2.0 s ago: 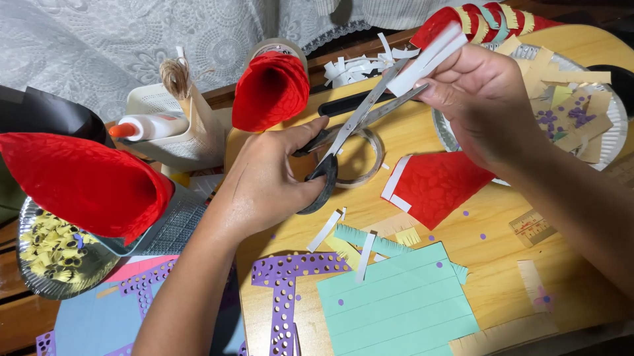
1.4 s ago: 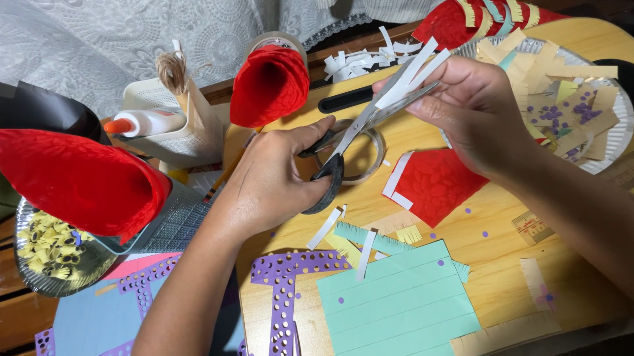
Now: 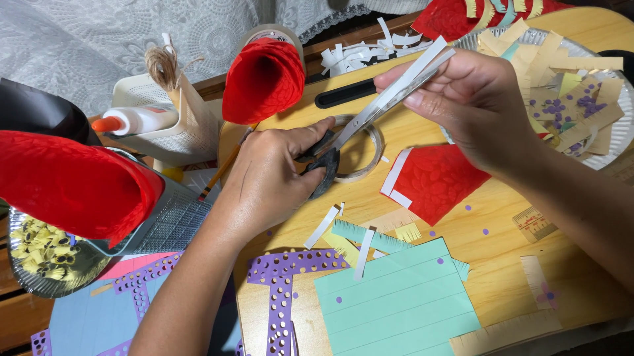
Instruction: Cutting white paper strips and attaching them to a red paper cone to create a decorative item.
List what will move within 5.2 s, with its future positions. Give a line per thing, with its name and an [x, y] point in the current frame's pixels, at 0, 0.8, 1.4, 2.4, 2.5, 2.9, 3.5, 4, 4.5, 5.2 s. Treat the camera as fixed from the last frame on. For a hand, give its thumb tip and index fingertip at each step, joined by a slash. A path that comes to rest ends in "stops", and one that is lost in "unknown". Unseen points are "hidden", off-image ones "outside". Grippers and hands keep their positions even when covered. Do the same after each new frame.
black-handled scissors: [350, 130] [357, 132] [351, 127] [326, 132] [327, 131] [326, 135] [328, 135] [329, 130] stops
white paper strip: [411, 71] [410, 54] [403, 61] [420, 70] [408, 90] [400, 117] [392, 125] [390, 126] [377, 149] [308, 89]
white paper strip: [434, 64] [444, 53] [433, 54] [451, 50] [438, 66] [427, 93] [416, 104] [415, 106] [394, 132] [394, 91]
left hand: [316, 173]/[337, 122] [354, 176]/[365, 157] [345, 169]/[359, 148] [304, 171]/[286, 143] [307, 170]/[285, 146] [285, 162]/[291, 153] [278, 155]/[290, 137] [284, 131]/[296, 148] [373, 156]/[374, 154] [301, 112]/[308, 102]
right hand: [406, 98]/[393, 85] [414, 86]/[406, 71] [420, 76]/[412, 66] [470, 52]/[422, 32] [460, 69]/[407, 39] [446, 93]/[392, 75] [427, 114]/[397, 114] [428, 107]/[398, 115] [393, 149]/[371, 142] [400, 125]/[376, 105]

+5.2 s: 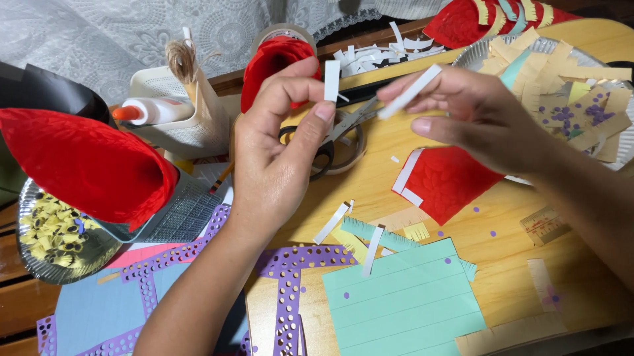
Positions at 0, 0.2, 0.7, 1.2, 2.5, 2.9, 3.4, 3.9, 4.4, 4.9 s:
white paper strip: [331, 85] [329, 84] [344, 99] [390, 136] [386, 134] [339, 96] [342, 66] [362, 62] [348, 56] [327, 92]
white paper strip: [410, 92] [391, 100] outside [424, 52] [420, 53] [397, 86] [466, 6] [433, 16] [427, 32] [414, 55]
red paper cone with white strips: [449, 180] [449, 180] [449, 180] [449, 180] [449, 180] [458, 182] [423, 151] [428, 175] [416, 187] [384, 199]
left hand: [323, 107]/[329, 98] [326, 116]/[330, 96] [344, 138]/[344, 109] [379, 146]/[386, 133] [376, 143]/[384, 133] [364, 138]/[343, 97] [382, 146]/[341, 67] [397, 158]/[351, 66] [380, 153]/[344, 55] [323, 120]/[324, 107]
right hand: [415, 125]/[392, 104] [423, 169]/[385, 105] [449, 99]/[467, 25] [414, 126]/[405, 67] [404, 148]/[398, 69] [421, 157]/[386, 105] [438, 80]/[444, 16] [419, 111]/[411, 28] [441, 91]/[410, 38] [403, 128]/[397, 65]

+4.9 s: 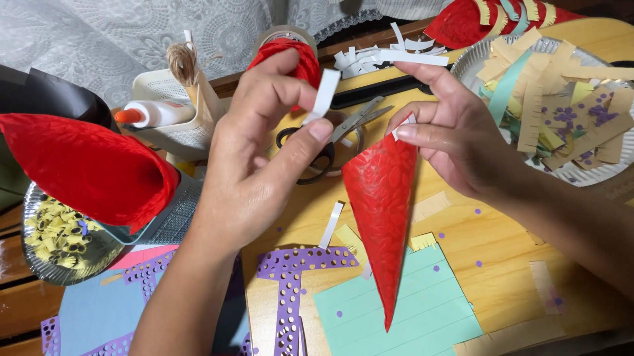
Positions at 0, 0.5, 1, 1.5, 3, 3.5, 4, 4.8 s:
white paper strip: [324, 96] [377, 167] [382, 170] [381, 171] [364, 142] [360, 140] [342, 131] [356, 142]
white paper strip: [413, 57] [406, 66] [405, 69] [400, 71] [363, 39] [363, 47] [341, 42] [354, 57]
red paper cone with white strips: [383, 203] [385, 221] [390, 223] [389, 228] [385, 194] [381, 190] [354, 191] [368, 197]
left hand: [321, 124]/[321, 111] [365, 167]/[359, 184] [373, 171]/[358, 189] [373, 170]/[357, 190] [351, 150]/[353, 161] [349, 144]/[348, 160] [334, 137]/[324, 154] [349, 145]/[338, 161]
right hand: [402, 131]/[396, 67] [396, 150]/[389, 80] [396, 155]/[386, 80] [394, 158]/[385, 84] [374, 129]/[347, 51] [367, 127]/[346, 60] [354, 118]/[329, 57] [366, 132]/[343, 69]

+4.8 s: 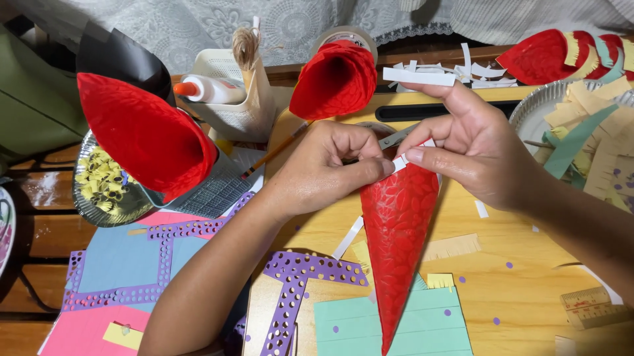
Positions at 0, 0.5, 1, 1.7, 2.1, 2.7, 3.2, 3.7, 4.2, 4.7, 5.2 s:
white paper strip: [398, 164] [398, 164] [398, 165] [395, 167] [403, 166] [400, 175] [412, 164] [410, 170] [403, 168] [403, 158] [396, 145]
white paper strip: [419, 77] [419, 78] [417, 80] [416, 78] [438, 58] [487, 46] [528, 4] [501, 22] [480, 25] [475, 21] [450, 36]
red paper cone with white strips: [398, 225] [399, 228] [399, 228] [397, 228] [409, 225] [415, 230] [399, 212] [383, 216] [380, 223] [377, 215] [375, 202]
left hand: [391, 166]/[375, 179] [391, 167]/[373, 180] [388, 168]/[376, 182] [390, 171]/[373, 186] [400, 168]/[376, 187] [394, 156]/[390, 181] [382, 142]/[417, 129] [389, 160]/[389, 171] [381, 163]/[389, 175] [376, 153]/[379, 162] [371, 135]/[373, 155]
right hand: [412, 156]/[404, 87] [411, 158]/[403, 88] [410, 157]/[401, 89] [404, 169]/[400, 86] [411, 163]/[418, 66] [435, 167]/[464, 70] [469, 144]/[493, 13] [443, 184]/[474, 25] [436, 161]/[452, 33] [434, 157]/[451, 27] [420, 142]/[430, 44]

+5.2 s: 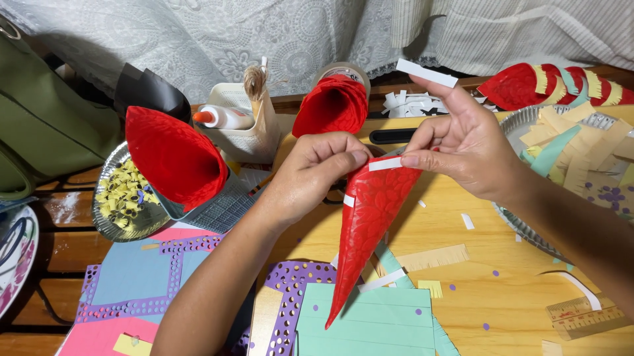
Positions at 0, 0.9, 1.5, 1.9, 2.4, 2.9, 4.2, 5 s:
white paper strip: [427, 73] [414, 87] [413, 90] [406, 92] [405, 95] [411, 90] [399, 119] [396, 141]
red paper cone with white strips: [369, 214] [370, 216] [374, 219] [375, 216] [375, 218] [374, 213] [392, 237] [389, 240]
left hand: [363, 154]/[366, 172] [375, 166]/[369, 177] [386, 174]/[372, 183] [384, 171]/[375, 182] [383, 165]/[376, 180] [377, 166]/[367, 179] [364, 156]/[368, 162] [363, 150]/[363, 150]
right hand: [407, 161]/[412, 79] [404, 169]/[400, 91] [396, 169]/[400, 92] [393, 166]/[391, 94] [397, 165]/[392, 99] [410, 161]/[397, 94] [417, 183]/[392, 131] [410, 198]/[392, 165]

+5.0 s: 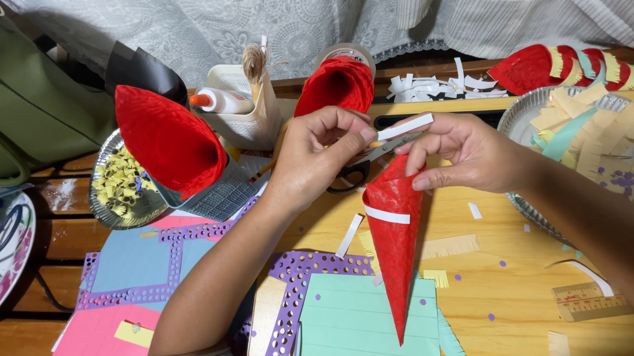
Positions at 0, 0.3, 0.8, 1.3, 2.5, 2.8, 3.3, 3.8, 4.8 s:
white paper strip: [405, 127] [400, 130] [414, 156] [410, 162] [403, 171] stops
red paper cone with white strips: [395, 229] [394, 224] [410, 221] [400, 210] stops
left hand: [371, 135]/[370, 136] [369, 142]/[364, 149] [382, 172]/[376, 172] [383, 156]/[377, 167] [385, 164]/[369, 174] [385, 163]/[372, 173] stops
right hand: [418, 186]/[400, 152] [410, 180]/[387, 141] [416, 164]/[385, 133] [427, 161]/[410, 148] [430, 150]/[403, 163] [430, 150]/[403, 160] [432, 155]/[405, 159] [424, 171]/[402, 161] [421, 174]/[390, 140]

